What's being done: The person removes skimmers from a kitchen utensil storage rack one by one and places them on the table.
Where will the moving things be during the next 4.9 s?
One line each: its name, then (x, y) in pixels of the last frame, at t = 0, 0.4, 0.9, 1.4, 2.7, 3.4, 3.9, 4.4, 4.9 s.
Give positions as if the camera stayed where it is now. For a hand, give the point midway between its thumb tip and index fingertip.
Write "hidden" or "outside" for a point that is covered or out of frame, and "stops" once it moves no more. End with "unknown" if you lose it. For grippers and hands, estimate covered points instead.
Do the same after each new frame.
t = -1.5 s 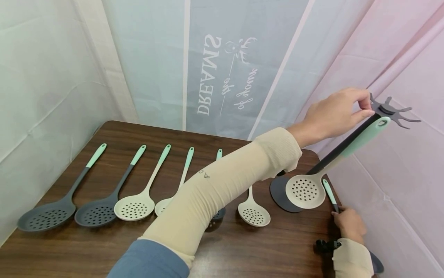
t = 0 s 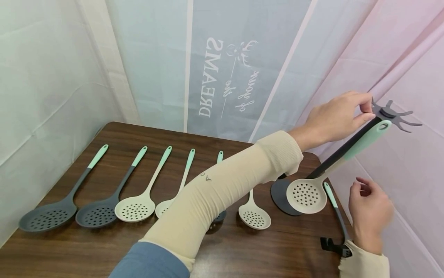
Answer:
beige skimmer with mint handle: (330, 171) (330, 171) (330, 171) (330, 171) (334, 168) (343, 174) (350, 182) (343, 191) (339, 196)
right hand: (367, 181) (371, 173) (366, 167) (349, 161) (348, 163) (355, 167) (365, 175) (360, 181) (353, 187)

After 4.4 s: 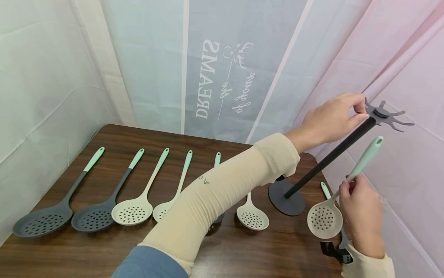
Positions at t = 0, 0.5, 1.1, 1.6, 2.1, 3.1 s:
beige skimmer with mint handle: (339, 192) (335, 197) (327, 205) (324, 212) (318, 219) (310, 221)
right hand: (355, 182) (348, 188) (336, 198) (331, 205) (322, 208) (312, 212)

